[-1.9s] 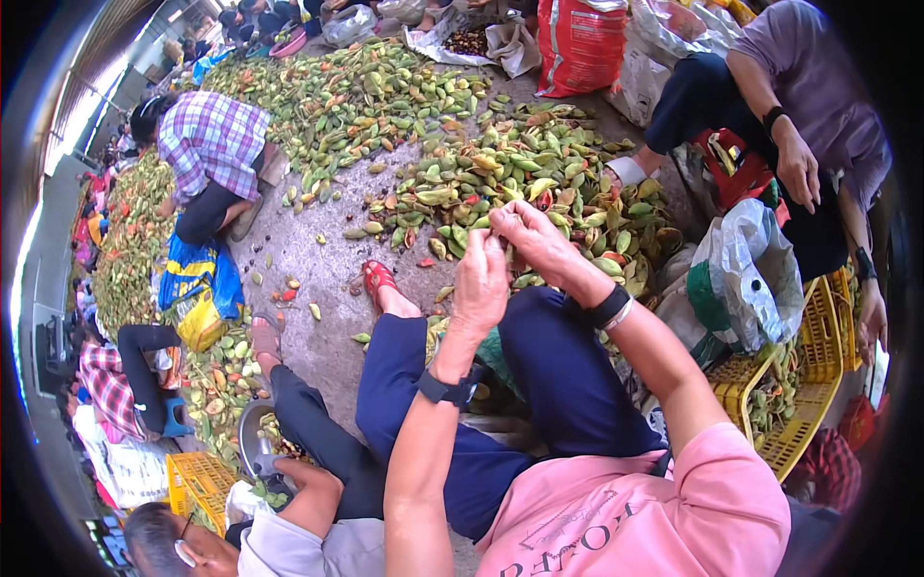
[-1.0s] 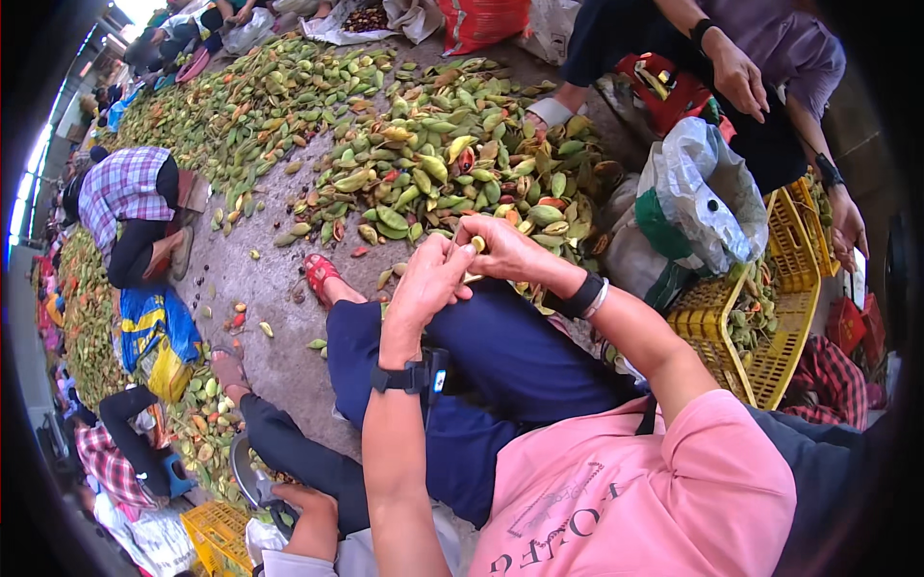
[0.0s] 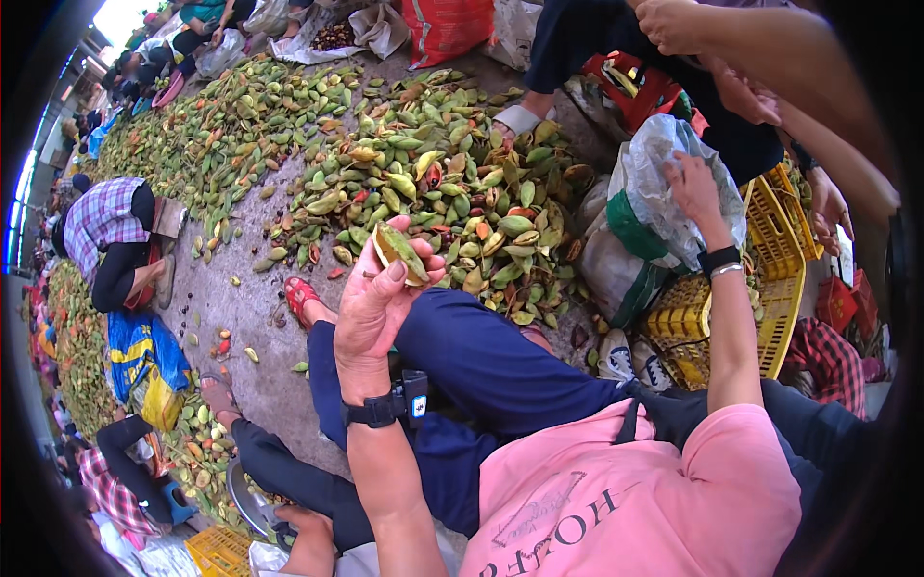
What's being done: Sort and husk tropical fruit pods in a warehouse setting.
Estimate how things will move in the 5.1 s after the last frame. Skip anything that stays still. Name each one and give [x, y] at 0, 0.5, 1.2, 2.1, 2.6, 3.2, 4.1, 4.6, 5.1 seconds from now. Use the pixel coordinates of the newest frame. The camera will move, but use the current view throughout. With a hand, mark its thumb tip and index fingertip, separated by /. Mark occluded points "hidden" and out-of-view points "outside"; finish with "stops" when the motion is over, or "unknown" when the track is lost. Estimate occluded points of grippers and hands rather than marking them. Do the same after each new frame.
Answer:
green pod with brown interior: [399, 254] [386, 263] [425, 255] [423, 274] [433, 269] [445, 263] [381, 271] [405, 266] [406, 264]
pointed yellow-green pod: hidden hidden [449, 223] [454, 256] [447, 267] [469, 253] [391, 233] [417, 235] [419, 235]
left hand: [401, 266]/[405, 222] [406, 260]/[401, 240] [447, 251]/[435, 236] [444, 261]/[444, 265] [455, 264]/[438, 268] [469, 253]/[465, 264] [420, 253]/[415, 234] [437, 250]/[432, 235] [440, 250]/[433, 236]
right hand: [679, 162]/[684, 157] [593, 186]/[590, 180] [452, 229]/[446, 225] [443, 286]/[440, 234] [447, 293]/[447, 261] [477, 245]/[478, 231] [594, 212]/[583, 193] [539, 249]/[527, 237] [515, 251]/[506, 242]

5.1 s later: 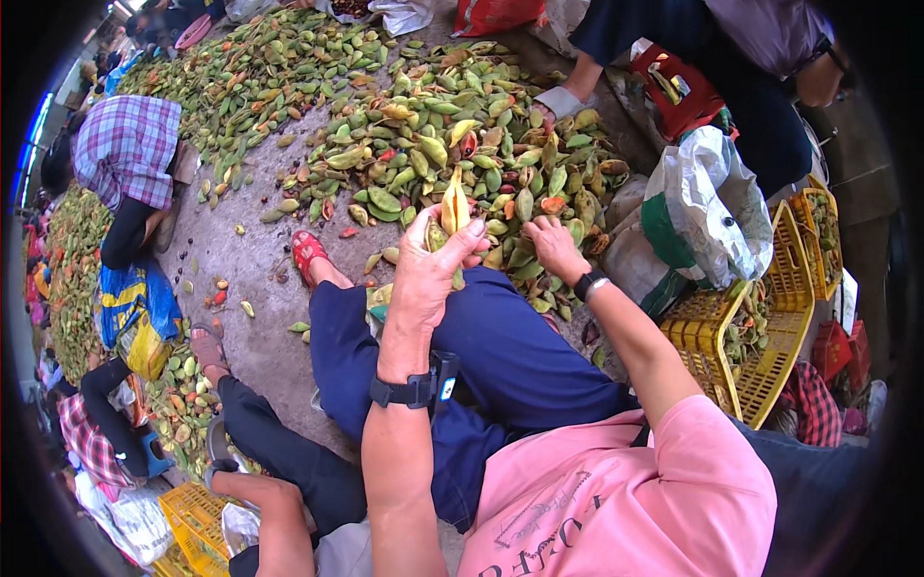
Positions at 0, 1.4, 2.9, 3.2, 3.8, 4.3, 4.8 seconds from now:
green pod with brown interior: [436, 235] [448, 237] [517, 258] [513, 248] [570, 265] hidden hidden
pointed yellow-green pod: [455, 205] [465, 211] [538, 237] [535, 224] [573, 226] hidden hidden
rounded pale green pod: hidden [488, 227] [558, 276] [561, 259] [581, 266] hidden hidden
left hand: [477, 224]/[468, 209] [491, 233]/[471, 211] [558, 267]/[543, 243] [549, 255]/[541, 228] [602, 292]/[580, 226] [456, 261]/[468, 217] [381, 332]/[390, 307]
right hand: [537, 237]/[529, 227] [491, 249]/[488, 213] [707, 194]/[706, 184] [731, 219]/[730, 203] [558, 301]/[590, 226] [795, 268]/[812, 242] [591, 226]/[579, 208]

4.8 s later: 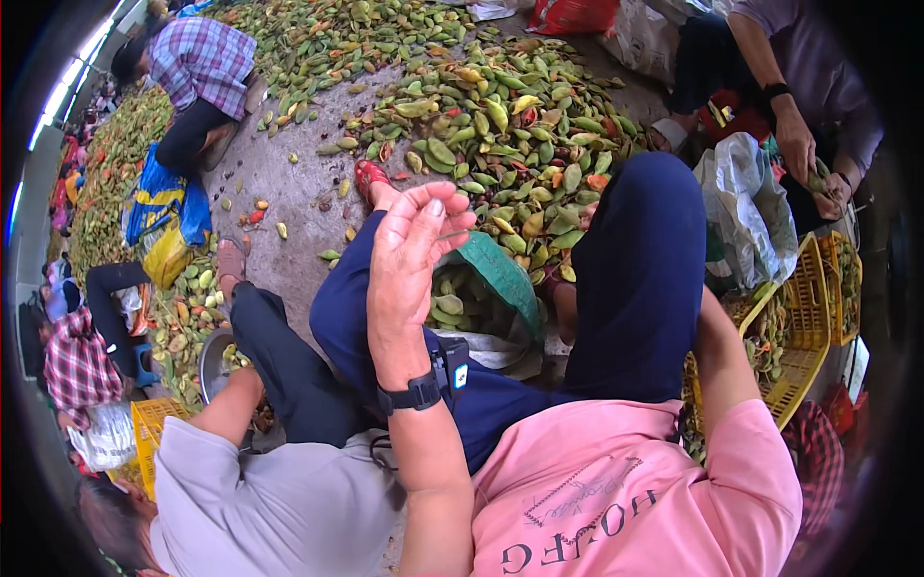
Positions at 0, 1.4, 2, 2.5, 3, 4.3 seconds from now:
left hand: [435, 202]/[446, 190] [545, 257]/[539, 249] [554, 261]/[552, 271] [526, 263]/[528, 255] [516, 241]/[513, 247] [570, 228]/[560, 221]
right hand: [631, 194]/[622, 176] [548, 241]/[543, 241] [551, 272]/[553, 257] [711, 209]/[715, 205] [625, 250]/[628, 245] [579, 214]/[571, 209]

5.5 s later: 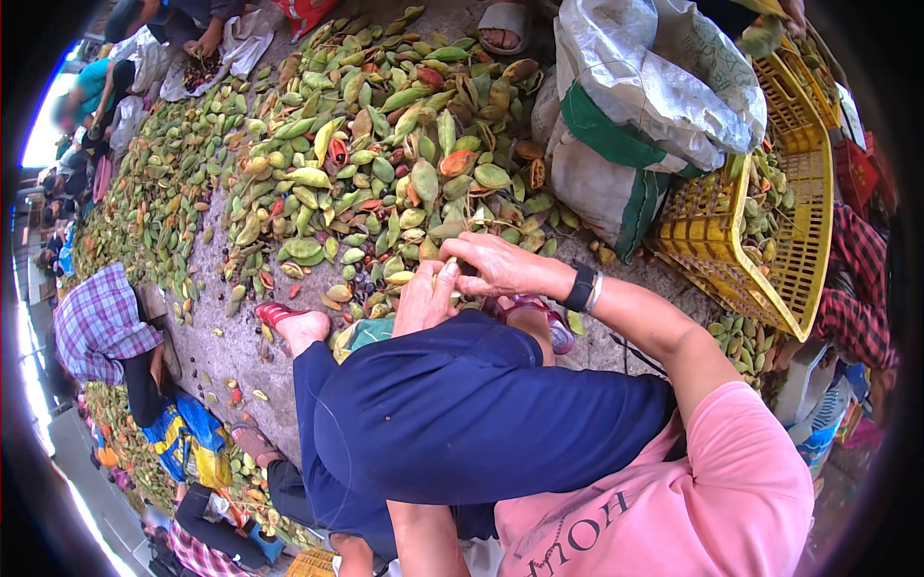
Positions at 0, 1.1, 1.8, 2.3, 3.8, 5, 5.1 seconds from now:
pale green oval pod: [450, 267] [441, 287] [438, 281] [438, 275] [421, 257] [443, 256] [458, 260]
yellowish green pod: hidden hidden hidden [464, 255] [447, 244] [442, 219] [457, 218]
left hand: [454, 267]/[448, 274] [430, 300]/[435, 259] [456, 278]/[449, 276] [466, 268]/[449, 253] [443, 251]/[440, 230] [434, 257]/[447, 229] [443, 261]/[456, 232]
right hand: [456, 286]/[453, 263] [666, 36]/[663, 22] [531, 198]/[531, 190] [454, 244]/[457, 246] [651, 60]/[658, 39] [454, 290]/[435, 231] [476, 283]/[458, 226]

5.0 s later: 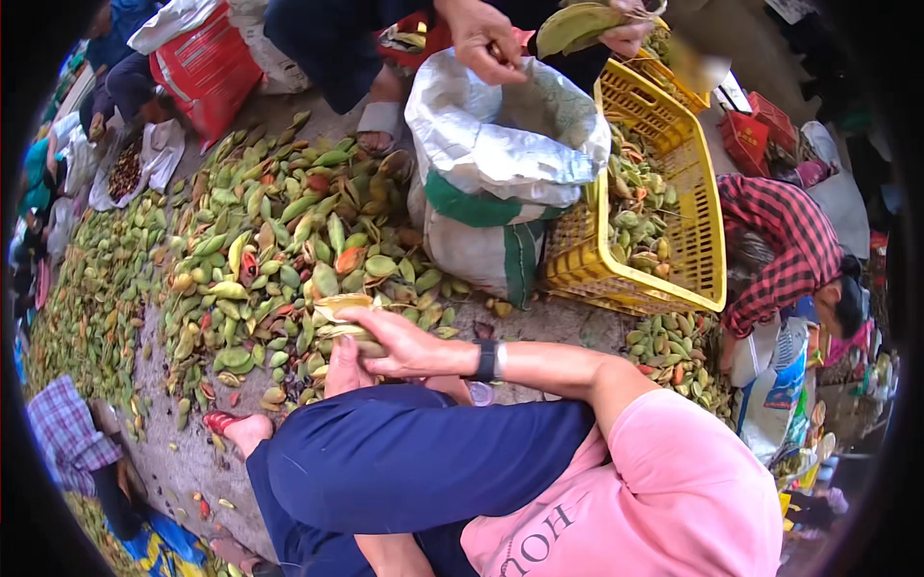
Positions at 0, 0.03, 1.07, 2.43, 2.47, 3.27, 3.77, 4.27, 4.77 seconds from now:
light green pointed pod: hidden hidden hidden [352, 330] [357, 330] [357, 324] [365, 338] [360, 323] [335, 359]
long green leaf: hidden hidden hidden [389, 305] [397, 301] [402, 265] stops
left hand: [343, 340]/[352, 314] [352, 341]/[360, 316] [357, 366]/[368, 353] [364, 340]/[357, 320] [366, 339]/[358, 319] [356, 337]/[356, 320] [365, 339]/[372, 333] [354, 346]/[358, 323] [351, 358]/[341, 344]
right hand: [366, 364]/[338, 317] [382, 354]/[354, 309] [389, 297]/[393, 280] [386, 308]/[378, 303] [393, 300]/[385, 295] [345, 324]/[354, 315] [369, 350]/[365, 330] [493, 111]/[496, 88] [383, 276]/[376, 263]

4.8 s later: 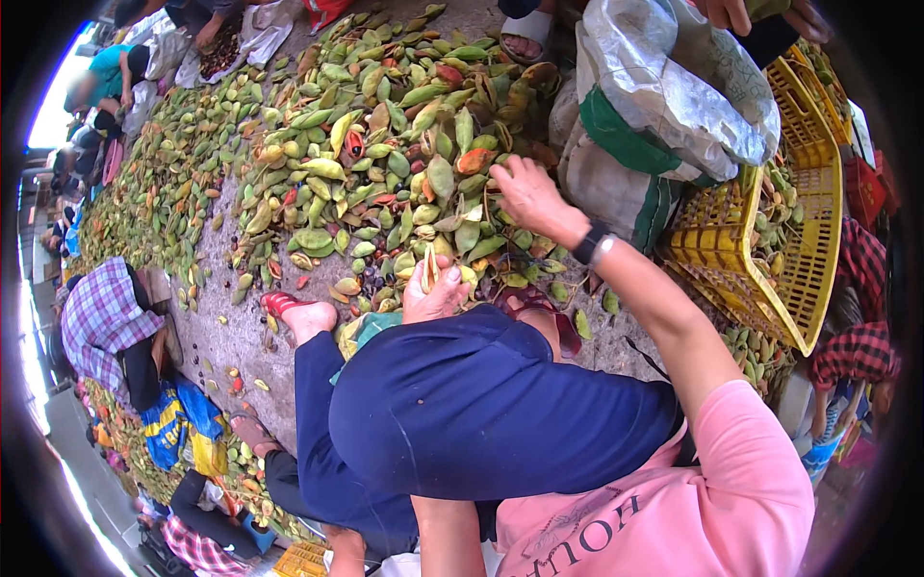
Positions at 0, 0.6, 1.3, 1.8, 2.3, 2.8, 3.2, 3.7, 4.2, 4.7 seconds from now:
light green pointed pod: [429, 270] [465, 259] [435, 261] [444, 255] [462, 252] [454, 245] [474, 246] hidden hidden hidden
split pod with orange interior: hidden [507, 260] [466, 261] [478, 262] [493, 261] [485, 240] [485, 257] hidden hidden hidden
orange-red pod: [475, 160] [475, 160] [475, 160] [475, 160] [475, 160] [475, 160] [475, 160] [475, 160] [465, 164] [437, 245]
left hand: [448, 273]/[440, 255] [485, 258]/[480, 240] [457, 262]/[467, 253] [473, 257]/[470, 253] [488, 261]/[487, 251] [481, 257]/[470, 237] [502, 275]/[481, 230] [453, 267]/[456, 250] [439, 284]/[442, 270] [440, 250]/[446, 232]
right hand: [504, 194]/[501, 178] [524, 268]/[507, 246] [466, 290]/[460, 256] [473, 268]/[466, 249] [509, 241]/[488, 229] [689, 50]/[689, 24] [466, 253]/[472, 223] [771, 177]/[793, 136] [489, 174]/[471, 158] [469, 266]/[451, 244]

